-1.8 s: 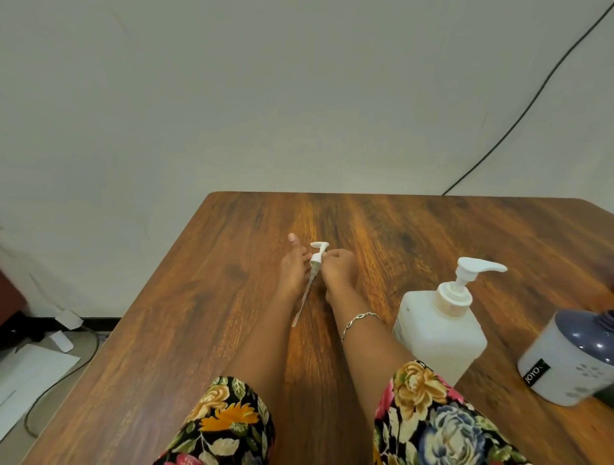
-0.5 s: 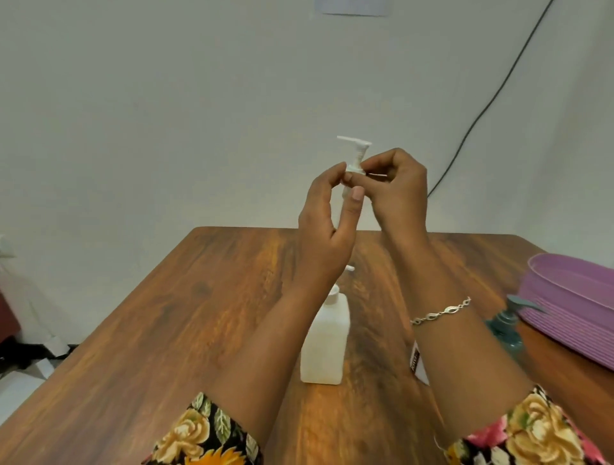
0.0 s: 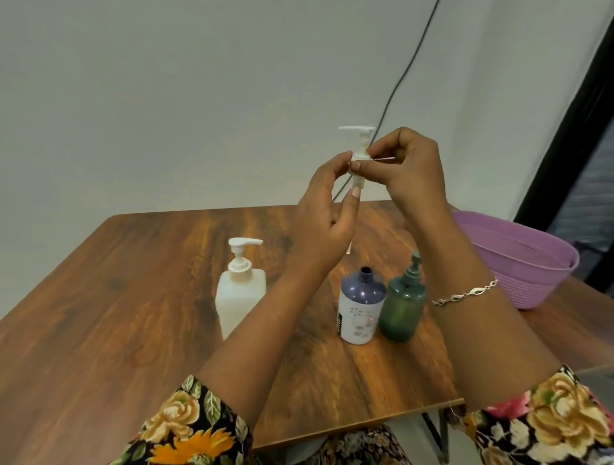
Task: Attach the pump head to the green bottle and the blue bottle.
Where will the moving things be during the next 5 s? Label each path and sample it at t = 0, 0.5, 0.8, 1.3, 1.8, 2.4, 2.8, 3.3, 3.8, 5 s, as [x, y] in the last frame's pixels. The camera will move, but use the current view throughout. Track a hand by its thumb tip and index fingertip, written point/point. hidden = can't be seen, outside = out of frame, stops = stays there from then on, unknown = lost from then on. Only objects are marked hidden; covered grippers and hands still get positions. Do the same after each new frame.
white pump head with tube: [361, 157] [383, 202] [371, 242] [367, 266] stops
left hand: [353, 185]/[348, 154] [354, 219]/[354, 189] [367, 290]/[348, 257] [383, 302]/[360, 266] [385, 302]/[362, 269] [380, 305]/[361, 270] [380, 304]/[361, 272] [380, 305]/[360, 271] [381, 306]/[361, 269] [371, 302]/[358, 269]
right hand: [349, 159]/[370, 150] [373, 203]/[390, 195] [364, 246]/[377, 237] [361, 272]/[371, 263] [364, 275]/[360, 254] [351, 275]/[367, 260] [355, 272]/[364, 261] [357, 270]/[364, 251] [360, 270]/[363, 249] [355, 270]/[356, 262]

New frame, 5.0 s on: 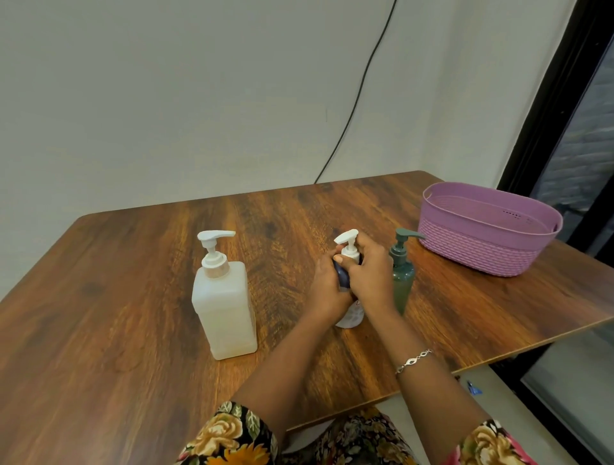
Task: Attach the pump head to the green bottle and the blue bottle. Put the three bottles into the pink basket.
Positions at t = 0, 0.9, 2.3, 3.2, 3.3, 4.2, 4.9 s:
translucent white square pump bottle: [225, 309] [225, 309] [228, 263] [337, 128] [358, 127] [467, 174] [456, 200]
left hand: [357, 284]/[342, 251] [361, 281]/[342, 247] [167, 231]/[215, 237] [315, 87]/[333, 91] [339, 86]/[358, 90] [455, 144]/[460, 151] [444, 181]/[459, 176]
right hand: [338, 253]/[338, 244] [341, 257]/[339, 249] [221, 268]/[236, 216] [333, 120]/[348, 93] [355, 118]/[369, 93] [457, 165]/[490, 153] [447, 201]/[461, 185]

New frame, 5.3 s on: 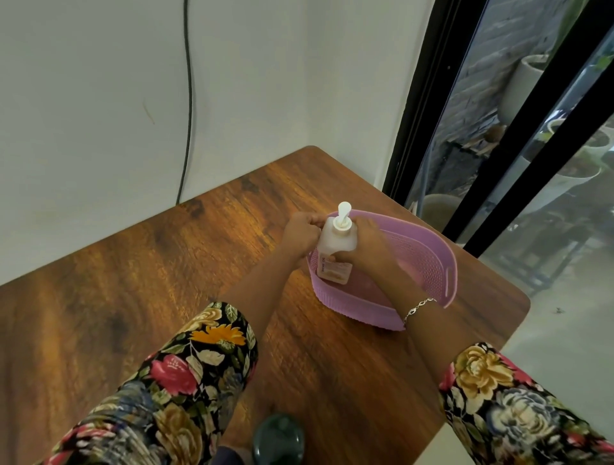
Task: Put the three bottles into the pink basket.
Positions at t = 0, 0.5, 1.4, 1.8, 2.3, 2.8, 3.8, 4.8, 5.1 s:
white pump head with tube: outside outside outside outside outside [194, 456] [368, 247] [380, 243] [375, 248]
blue bottle with white label: [228, 457] [228, 457] [228, 457] [228, 457] outside [209, 451] [355, 268] [373, 266] [369, 269]
left hand: [313, 236]/[332, 221] [302, 242]/[305, 223] [214, 323]/[204, 285] [185, 368]/[183, 326] outside/[213, 437] outside/[187, 421] [355, 299]/[338, 245] [356, 270]/[360, 246] [361, 283]/[360, 257]
right hand: [328, 258]/[344, 226] [326, 260]/[346, 220] [233, 378]/[234, 297] outside/[179, 449] outside outside/[166, 438] [362, 301]/[342, 242] [383, 278]/[370, 241] [380, 279]/[368, 245]

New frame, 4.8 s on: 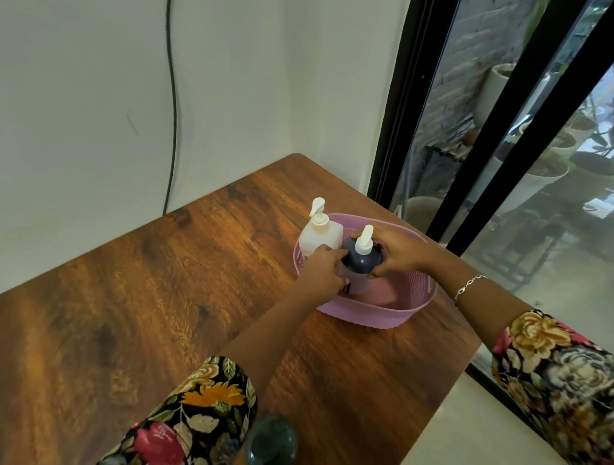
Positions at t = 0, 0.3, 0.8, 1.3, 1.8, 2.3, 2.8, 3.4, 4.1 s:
green pump bottle: [272, 441] [272, 441] [272, 441] [272, 441] [272, 441] [273, 447] [302, 427] [408, 264] [394, 272]
left hand: [342, 271]/[345, 248] [347, 283]/[346, 258] [349, 291]/[350, 262] [312, 299]/[318, 282] [244, 397]/[260, 358] outside/[262, 415] [294, 407]/[299, 383] [382, 249]/[393, 247] [363, 270]/[365, 266]
right hand: [369, 278]/[355, 242] [366, 279]/[353, 247] [366, 277]/[357, 239] [364, 289]/[363, 260] outside/[276, 384] outside/[254, 409] [288, 453]/[287, 385] [392, 267]/[415, 230] [385, 261]/[413, 249]

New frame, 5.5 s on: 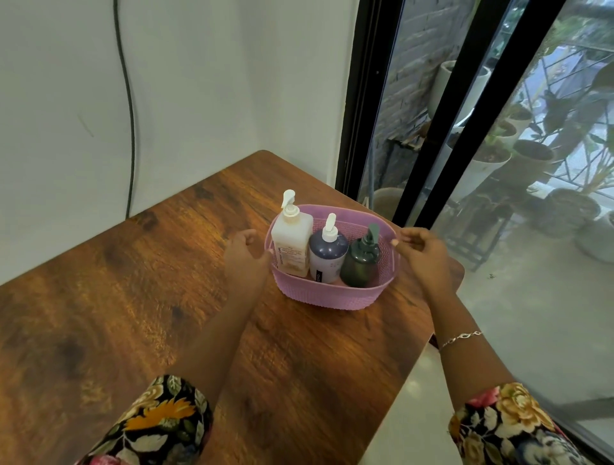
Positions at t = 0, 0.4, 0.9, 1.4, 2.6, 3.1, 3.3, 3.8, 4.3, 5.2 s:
white pump head with tube: [329, 233] [329, 233] [329, 233] [329, 233] [51, 305] outside outside outside outside outside
blue bottle with white label: [326, 258] [326, 258] [326, 258] [327, 257] [60, 347] outside outside outside outside outside
translucent white square pump bottle: [292, 244] [292, 244] [292, 244] [292, 242] outside outside outside outside outside outside
green pump bottle: [360, 264] [360, 264] [360, 264] [360, 261] [136, 311] [19, 317] [10, 304] [9, 282] [29, 284] [9, 289]
pink plastic basket: [332, 259] [332, 259] [332, 258] [332, 257] [76, 342] outside outside outside outside outside
left hand: [268, 246]/[253, 230] [285, 253]/[262, 236] [270, 230]/[276, 236] [264, 202]/[282, 219] outside outside outside outside outside outside
right hand: [394, 240]/[399, 230] [391, 257]/[395, 251] [399, 253]/[392, 249] [400, 243]/[388, 247] [181, 265]/[166, 272] [61, 267]/[56, 271] [47, 260]/[45, 261] [50, 249]/[42, 245] [63, 248]/[57, 248] [70, 263]/[52, 265]

